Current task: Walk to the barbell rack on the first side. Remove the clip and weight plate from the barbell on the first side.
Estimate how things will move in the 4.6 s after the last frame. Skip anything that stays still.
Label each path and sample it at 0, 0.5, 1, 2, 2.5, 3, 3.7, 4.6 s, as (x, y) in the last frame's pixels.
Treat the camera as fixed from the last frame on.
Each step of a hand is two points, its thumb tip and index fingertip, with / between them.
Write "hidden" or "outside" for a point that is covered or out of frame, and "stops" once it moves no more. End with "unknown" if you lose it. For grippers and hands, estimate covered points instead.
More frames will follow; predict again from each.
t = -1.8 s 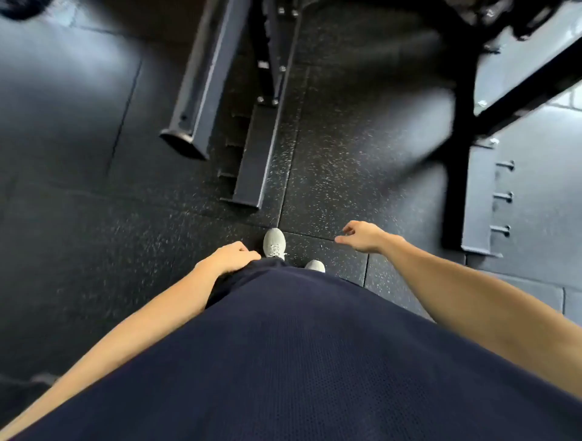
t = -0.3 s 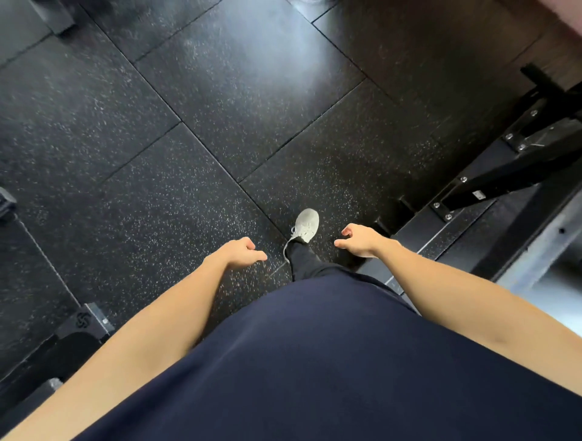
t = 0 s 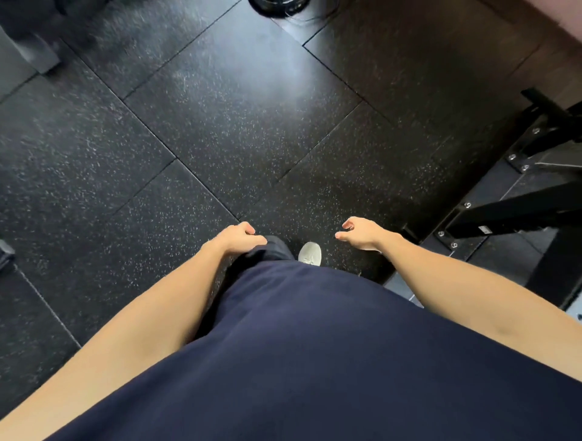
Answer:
left hand: (265, 242)/(254, 235) (246, 98)/(240, 102) outside/(271, 5) outside outside outside unknown
right hand: (336, 235)/(345, 227) (314, 116)/(325, 120) (328, 38)/(338, 48) (403, 4)/(402, 34) outside/(525, 7) outside unknown

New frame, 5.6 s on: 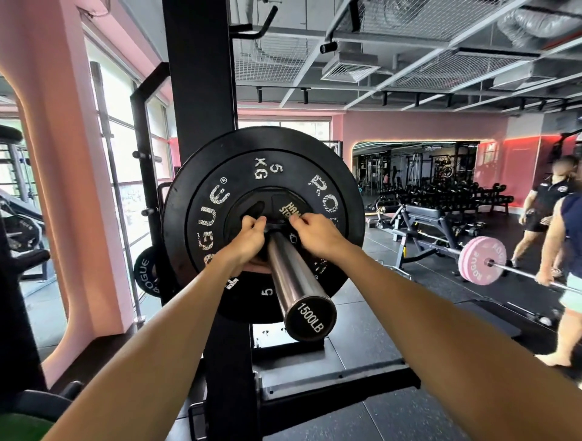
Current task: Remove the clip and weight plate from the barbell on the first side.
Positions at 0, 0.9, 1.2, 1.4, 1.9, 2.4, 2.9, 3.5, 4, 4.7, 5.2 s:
black barbell collar clip: (278, 231) (278, 233) (280, 235) (279, 236) (285, 249) (301, 293) outside hidden outside (444, 340) (400, 336)
left hand: (264, 217)/(265, 229) (277, 218)/(268, 224) (273, 221)/(266, 228) (271, 223)/(263, 230) (275, 236)/(264, 244) (309, 272)/(284, 264) outside/(208, 424) unknown
right hand: (293, 217)/(294, 233) (289, 211)/(292, 224) (309, 219)/(300, 242) (302, 219)/(302, 240) (314, 237)/(313, 257) (347, 267)/(347, 295) (347, 401)/(344, 420) unknown

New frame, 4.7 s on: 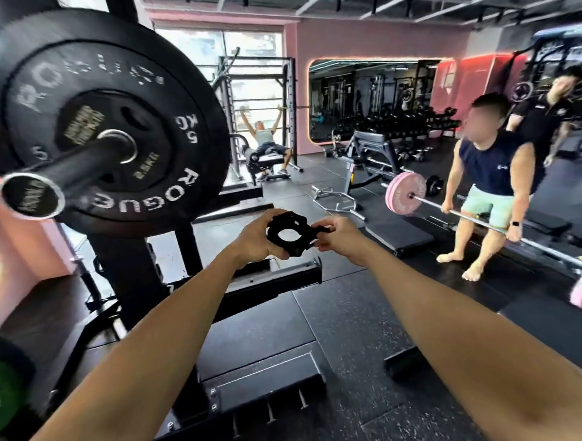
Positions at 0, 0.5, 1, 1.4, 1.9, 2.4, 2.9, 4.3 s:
black barbell collar clip: (291, 234) (295, 244) (289, 270) (290, 274) (289, 263) stops
left hand: (287, 260)/(289, 218) (290, 254)/(293, 230) (284, 273)/(287, 255) (286, 277)/(285, 258) (286, 267)/(278, 252) (276, 287)/(264, 267) (187, 298)/(170, 265) (67, 145)/(50, 132)
right hand: (321, 236)/(312, 230) (311, 243)/(306, 237) (302, 267)/(297, 263) (306, 268)/(297, 264) (305, 260)/(302, 251) (299, 286)/(298, 265) (225, 294)/(225, 255) (152, 146)/(167, 130)

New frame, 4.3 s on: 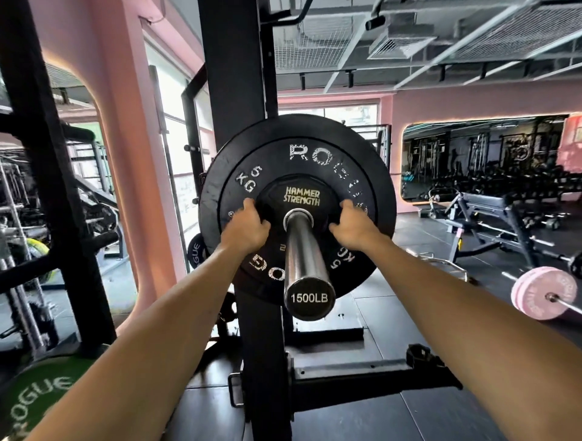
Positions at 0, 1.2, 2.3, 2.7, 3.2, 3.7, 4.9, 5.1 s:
small black 2.5 kg Hammer Strength plate: (299, 219) (308, 274) outside hidden outside outside outside outside
left hand: (266, 222)/(253, 210) (242, 262)/(237, 249) outside unknown
right hand: (331, 225)/(343, 209) (371, 252)/(367, 235) outside unknown

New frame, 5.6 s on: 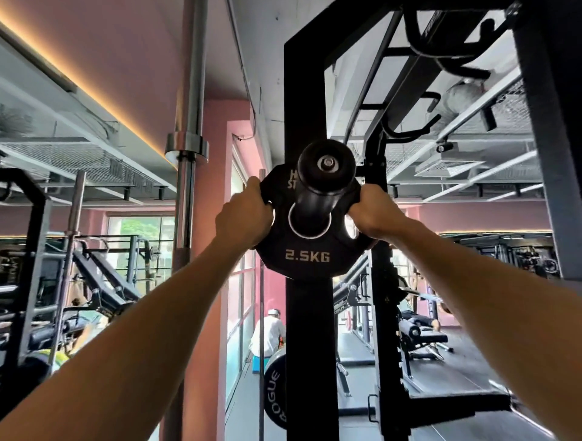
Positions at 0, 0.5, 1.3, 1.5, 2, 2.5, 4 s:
left hand: (264, 199)/(258, 193) (267, 242)/(252, 231) unknown
right hand: (354, 210)/(354, 214) (359, 251)/(374, 242) unknown

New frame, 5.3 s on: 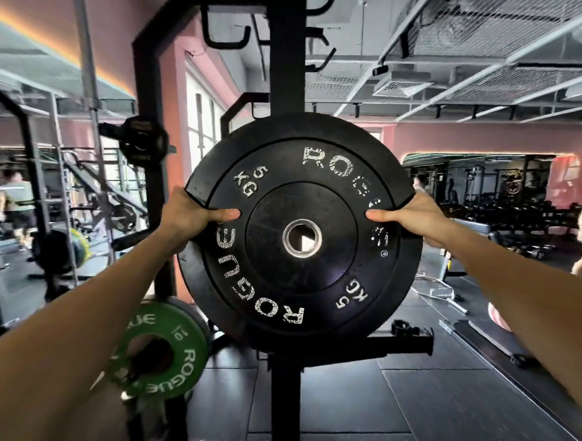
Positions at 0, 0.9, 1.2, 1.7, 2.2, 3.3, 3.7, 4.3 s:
large black 5 kg Rogue plate: (301, 238) (12, 251) (42, 245) (85, 240) (115, 241) (150, 229) (133, 226) (92, 225)
left hand: (236, 213)/(214, 199) outside outside (43, 222)/(40, 212) (84, 231)/(81, 220) (122, 228)/(104, 216) (114, 235)/(110, 227) (97, 242)/(102, 232)
right hand: (363, 218)/(371, 200) (89, 231)/(123, 213) (97, 227)/(136, 215) (125, 227)/(154, 220) (147, 232)/(168, 224) (182, 228)/(207, 220) (174, 238)/(193, 225) (161, 245)/(189, 227)

